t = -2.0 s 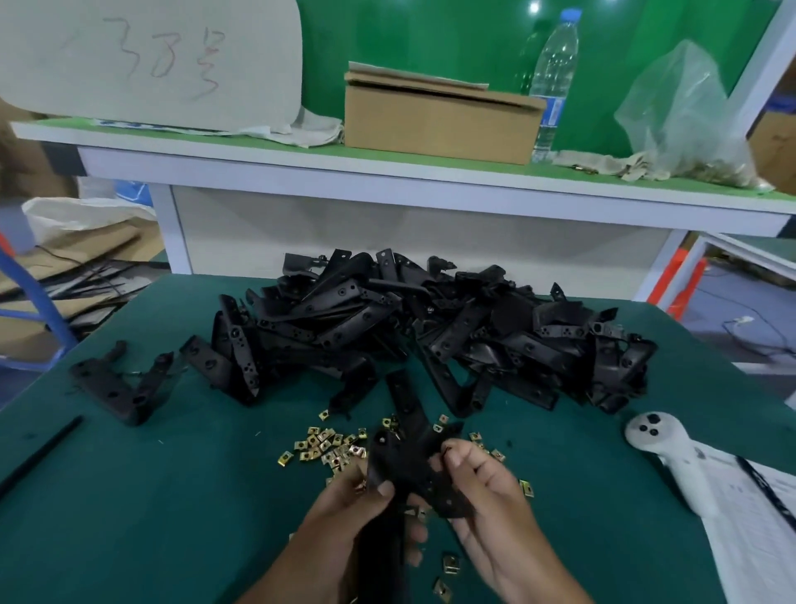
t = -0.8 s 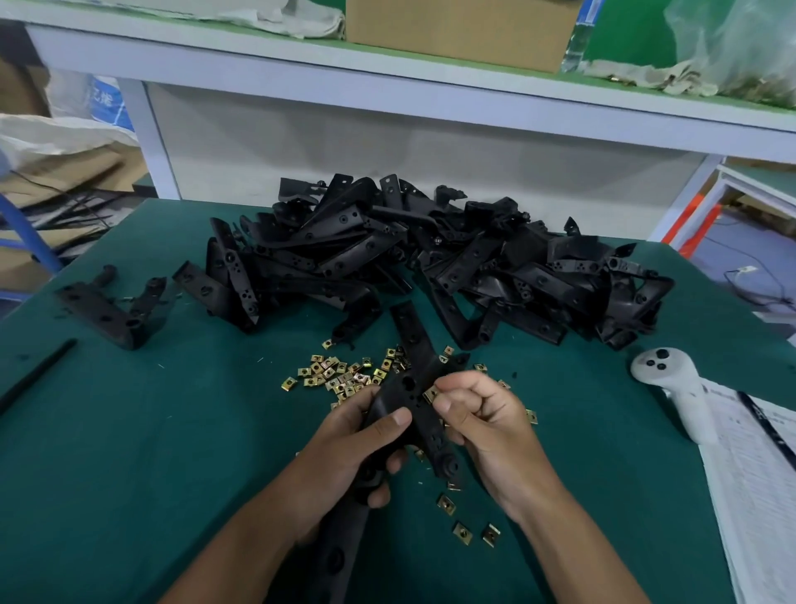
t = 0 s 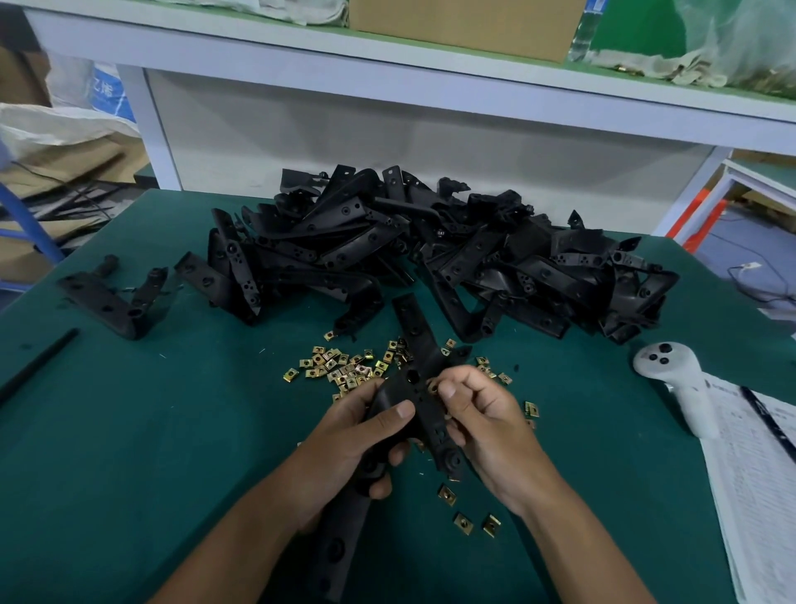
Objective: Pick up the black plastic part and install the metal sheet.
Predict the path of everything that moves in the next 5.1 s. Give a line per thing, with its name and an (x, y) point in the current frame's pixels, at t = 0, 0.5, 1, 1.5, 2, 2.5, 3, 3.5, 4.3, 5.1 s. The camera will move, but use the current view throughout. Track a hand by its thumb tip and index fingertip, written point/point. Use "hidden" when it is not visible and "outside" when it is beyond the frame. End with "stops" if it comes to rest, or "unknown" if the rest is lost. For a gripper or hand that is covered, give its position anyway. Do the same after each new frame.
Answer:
black plastic bracket: (376, 443) (376, 446) (376, 451) (379, 449) (371, 430) (366, 432) (368, 439) (362, 442) (362, 437) (360, 425)
brass metal clip: (433, 386) (436, 391) (431, 401) (423, 393) (403, 371) (400, 369) (401, 371) (397, 368) (391, 362) (379, 355)
brass metal clip: hidden hidden hidden hidden hidden (450, 375) (444, 383) (435, 391) (429, 387) (412, 381)
left hand: (419, 409)/(418, 406) (422, 414)/(421, 405) (425, 420)/(423, 413) (422, 414)/(422, 405) (410, 397)/(389, 389) (401, 394)/(385, 396) (413, 406)/(401, 396) (413, 408)/(402, 394) (407, 401)/(402, 387) (393, 379)/(392, 375)
right hand: (439, 381)/(429, 393) (441, 379)/(431, 386) (437, 393)/(430, 398) (439, 379)/(423, 386) (449, 389)/(434, 364) (449, 385)/(438, 363) (442, 389)/(438, 367) (441, 398)/(434, 386) (441, 386)/(428, 381) (402, 420)/(407, 382)

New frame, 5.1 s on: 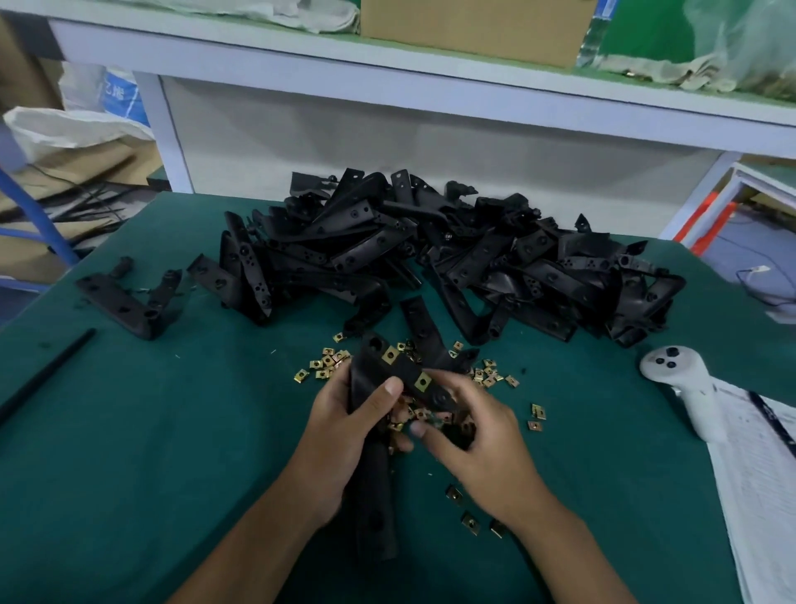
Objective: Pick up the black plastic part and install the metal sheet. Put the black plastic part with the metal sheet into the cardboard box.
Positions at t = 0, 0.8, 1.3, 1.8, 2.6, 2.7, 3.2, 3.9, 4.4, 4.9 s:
black plastic bracket: (372, 423) outside hidden hidden hidden hidden hidden hidden hidden hidden
black plastic bracket: (423, 329) (423, 329) (423, 329) (423, 329) (413, 343) (398, 390) (359, 441) (377, 473) (403, 494) (403, 489)
brass metal clip: (391, 355) outside hidden hidden hidden hidden hidden hidden hidden hidden
brass metal clip: (423, 381) outside hidden hidden hidden hidden hidden hidden hidden hidden
brass metal clip: hidden hidden hidden hidden hidden hidden hidden (426, 374) (431, 380) (422, 395)
left hand: (405, 379)/(403, 375) outside outside (512, 495)/(509, 456) (436, 335)/(437, 308) (410, 326)/(400, 304) (353, 379)/(347, 363) (385, 414)/(387, 392) (410, 427)/(414, 385) (409, 431)/(408, 386)
right hand: (412, 419)/(418, 381) outside unknown

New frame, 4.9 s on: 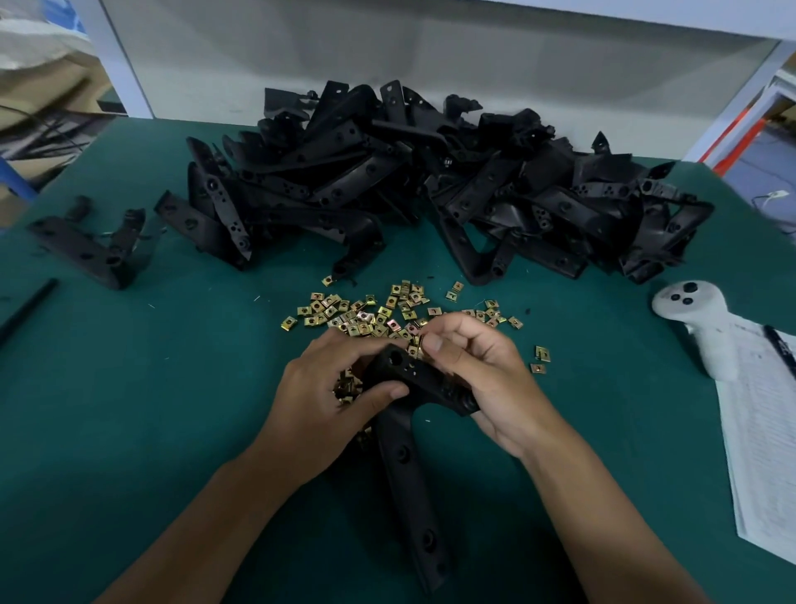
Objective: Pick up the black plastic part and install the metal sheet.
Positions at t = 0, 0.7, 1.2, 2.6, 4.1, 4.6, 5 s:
black plastic bracket: (398, 442) (399, 446) (403, 447) (384, 439) (389, 420) stops
brass metal clip: (417, 346) (416, 354) (419, 361) (381, 363) (369, 353) (369, 354) (361, 346)
brass metal clip: hidden hidden hidden (438, 327) (412, 336) (413, 343) (421, 338)
left hand: (403, 384)/(401, 336) (404, 386)/(405, 343) (405, 384)/(404, 334) (401, 383)/(388, 349) (391, 369)/(373, 337) (393, 369)/(375, 339) (383, 360)/(366, 334)
right hand: (423, 340)/(418, 336) (415, 343)/(415, 353) (424, 347)/(420, 358) (443, 334)/(438, 321) (421, 365)/(411, 323) (412, 368)/(409, 334) (407, 372)/(409, 350)

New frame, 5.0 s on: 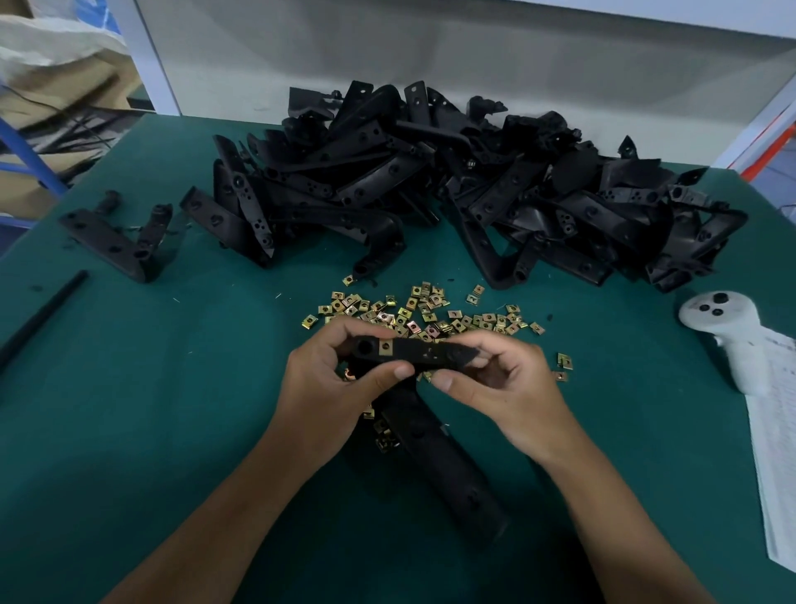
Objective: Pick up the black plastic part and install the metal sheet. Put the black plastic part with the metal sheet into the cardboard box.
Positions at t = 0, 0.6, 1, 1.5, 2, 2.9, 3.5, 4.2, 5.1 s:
black plastic bracket: (410, 418) (405, 417) (410, 429) (411, 433) (413, 436) (445, 422) outside hidden hidden
brass metal clip: (386, 347) (381, 346) (396, 359) (402, 363) (404, 366) (407, 367) outside hidden hidden
brass metal clip: (445, 342) (459, 335) (467, 331) (459, 349) (447, 360) (455, 364) outside hidden hidden
left hand: (407, 363)/(390, 336) (404, 362)/(390, 332) (417, 380)/(403, 347) (421, 385)/(408, 348) (428, 388)/(412, 348) (419, 387)/(415, 345) outside outside (356, 391)/(356, 361)
right hand: (431, 376)/(433, 353) (445, 366)/(442, 381) (472, 334)/(457, 313) (461, 346)/(450, 337) (448, 356)/(438, 355) (448, 388)/(450, 350) outside outside (413, 411)/(422, 379)

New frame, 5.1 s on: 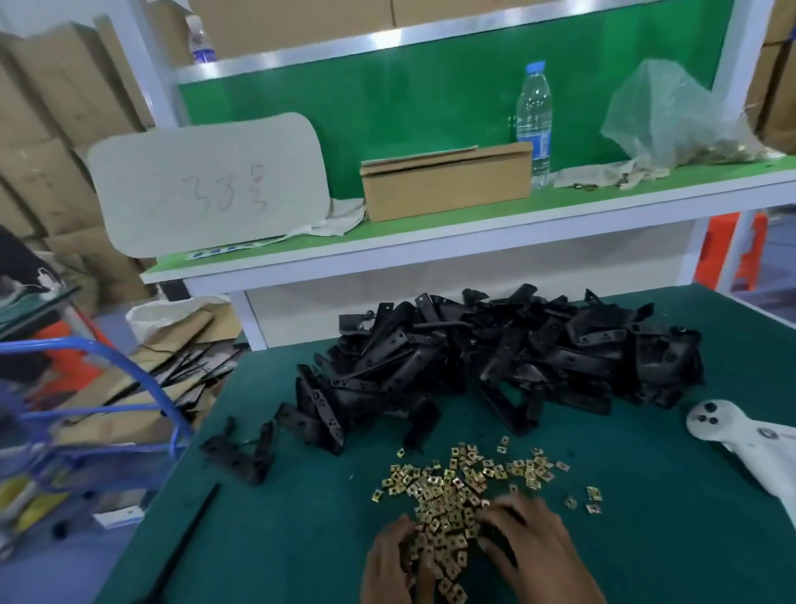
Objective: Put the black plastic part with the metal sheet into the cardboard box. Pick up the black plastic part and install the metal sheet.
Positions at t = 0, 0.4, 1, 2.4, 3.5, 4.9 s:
black plastic bracket: (408, 408) (388, 410) (389, 441) outside (477, 600) (474, 587)
brass metal clip: hidden hidden hidden (497, 504) (488, 526) (479, 524)
left hand: (419, 550)/(414, 521) (366, 411)/(347, 390) (398, 417)/(397, 419) (505, 557)/(491, 537) (502, 554)/(480, 515) (495, 543)/(476, 514)
right hand: (468, 560)/(469, 527) (470, 582)/(467, 552) (486, 495)/(475, 496) (495, 504)/(493, 496) (491, 517)/(484, 517) (516, 492)/(503, 473)

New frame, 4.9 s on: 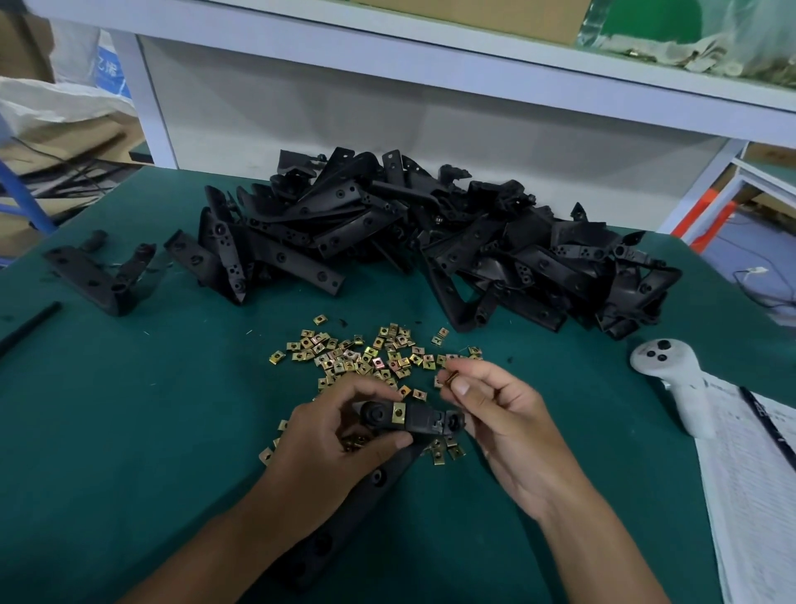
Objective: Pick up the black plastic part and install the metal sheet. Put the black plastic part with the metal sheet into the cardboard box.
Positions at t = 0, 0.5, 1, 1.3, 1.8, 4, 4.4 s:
black plastic bracket: (229, 255) (229, 255) (229, 255) (229, 255) (229, 255) (229, 255) (232, 236)
brass metal clip: (450, 379) (438, 397) (438, 401) (439, 404) (431, 414) hidden hidden
left hand: (411, 436)/(399, 401) (406, 433)/(396, 397) (407, 435)/(401, 400) (405, 433)/(400, 398) (401, 427)/(392, 395) (302, 347)/(295, 333) (254, 256)/(214, 249)
right hand: (453, 386)/(443, 363) (438, 398)/(433, 388) (439, 402)/(433, 399) (441, 402)/(439, 401) (429, 408)/(431, 408) (438, 571)/(435, 481) (376, 390)/(372, 382)

